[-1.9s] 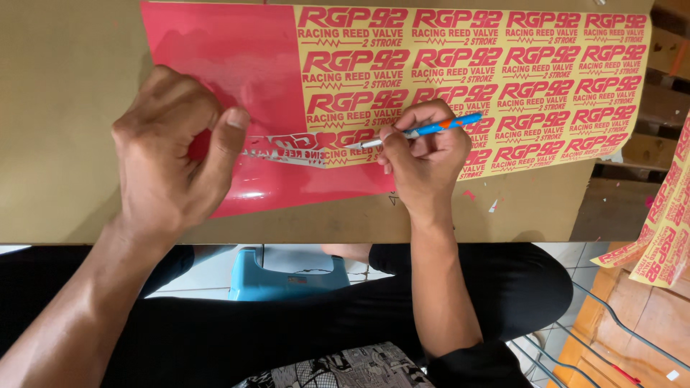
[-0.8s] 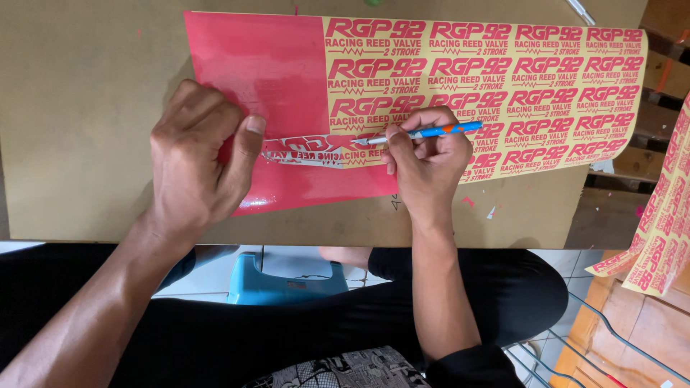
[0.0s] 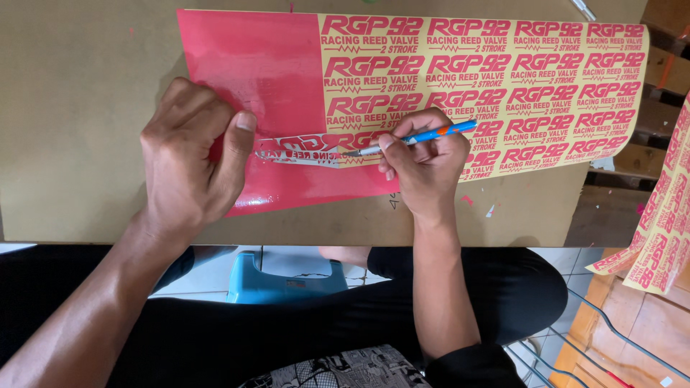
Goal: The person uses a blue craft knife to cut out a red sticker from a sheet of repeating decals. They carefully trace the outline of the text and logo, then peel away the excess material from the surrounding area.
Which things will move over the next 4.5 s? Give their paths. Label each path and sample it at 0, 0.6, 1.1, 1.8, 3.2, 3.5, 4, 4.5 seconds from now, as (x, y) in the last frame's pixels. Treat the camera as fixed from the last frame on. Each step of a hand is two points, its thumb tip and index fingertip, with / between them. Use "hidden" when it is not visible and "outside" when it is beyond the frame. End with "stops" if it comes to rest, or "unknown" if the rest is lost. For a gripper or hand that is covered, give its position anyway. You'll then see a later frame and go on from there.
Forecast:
left hand: (243, 113)/(225, 147) (222, 102)/(226, 148) (217, 98)/(224, 147) stops

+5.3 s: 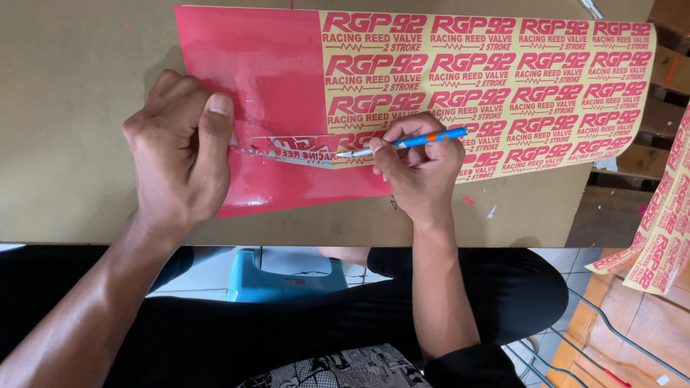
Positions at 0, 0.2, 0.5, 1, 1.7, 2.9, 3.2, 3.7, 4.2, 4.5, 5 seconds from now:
blue craft knife: (403, 143) (403, 143) (410, 142) (401, 144) (401, 144) (427, 125) (429, 135) (430, 131) outside outside outside
red and white vinyl scrap strip: (287, 151) (286, 152) (285, 152) (285, 152) (285, 152) outside outside outside outside outside outside
right hand: (375, 136)/(388, 143) (372, 138)/(388, 143) (380, 137)/(393, 142) (370, 137)/(386, 143) (367, 138)/(383, 143) (403, 119)/(418, 123) (406, 129)/(421, 131) (401, 127)/(409, 120) outside outside outside

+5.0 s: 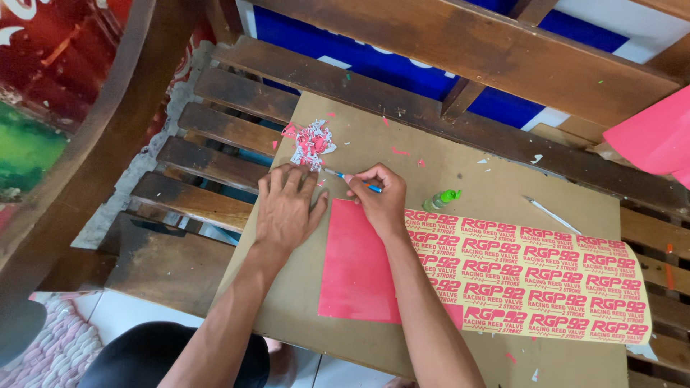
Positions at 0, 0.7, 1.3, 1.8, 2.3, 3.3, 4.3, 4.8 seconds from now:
blue craft knife: (353, 179) (349, 181) (351, 181) (350, 179) (348, 181) (344, 184) (371, 164) (394, 227)
left hand: (325, 194)/(317, 177) (324, 195)/(316, 171) (322, 191)/(304, 152) (325, 192)/(306, 153) (327, 194)/(308, 157) (316, 179)/(296, 146) (268, 167)/(273, 166) (257, 193)/(258, 199)
right hand: (350, 180)/(354, 178) (347, 180)/(353, 180) (348, 179)/(355, 180) (349, 177)/(355, 180) (344, 177)/(350, 183) (340, 182)/(348, 186) (369, 163)/(378, 168) (403, 232)/(397, 231)

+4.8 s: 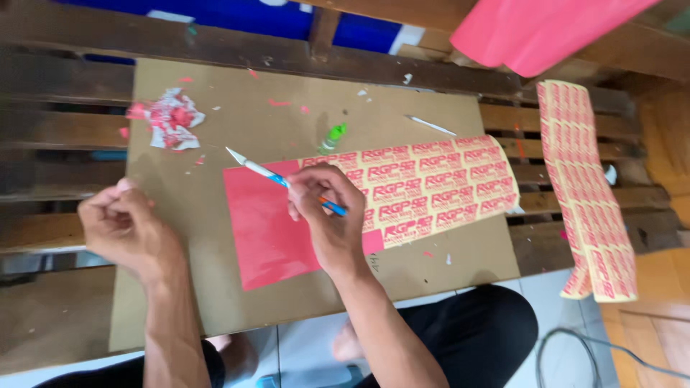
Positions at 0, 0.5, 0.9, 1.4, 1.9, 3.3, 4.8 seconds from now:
blue craft knife: (285, 182) (508, 232) (461, 232) (391, 249) (385, 253) (382, 253) (393, 252)
left hand: (119, 191)/(123, 197) (336, 285)/(335, 260) (334, 261)/(343, 241) (337, 232)/(344, 230) (339, 228)/(342, 225) (338, 237)/(335, 241) (338, 234)/(334, 242)
right hand: (295, 184)/(290, 186) (526, 235)/(518, 232) (441, 227)/(450, 226) (365, 242)/(379, 241) (362, 242)/(374, 245) (360, 244)/(373, 248) (375, 241)/(386, 243)

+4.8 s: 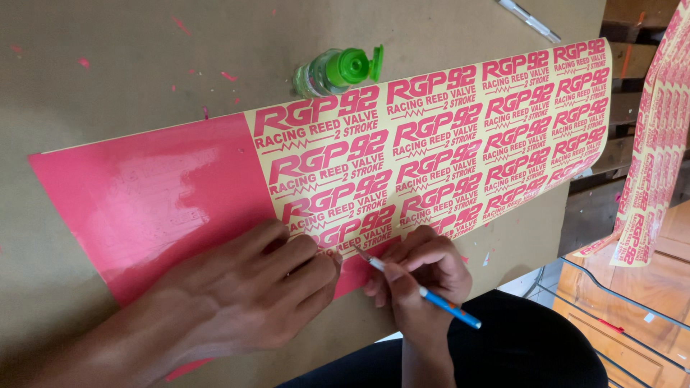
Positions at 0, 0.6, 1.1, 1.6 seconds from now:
blue craft knife: (417, 289) (465, 243) (431, 242) (428, 238)
left hand: (324, 278)/(316, 277) (316, 275)/(338, 254) stops
right hand: (385, 259)/(405, 269) (439, 238)/(455, 235) (390, 240)/(419, 230) (386, 237)/(416, 231)

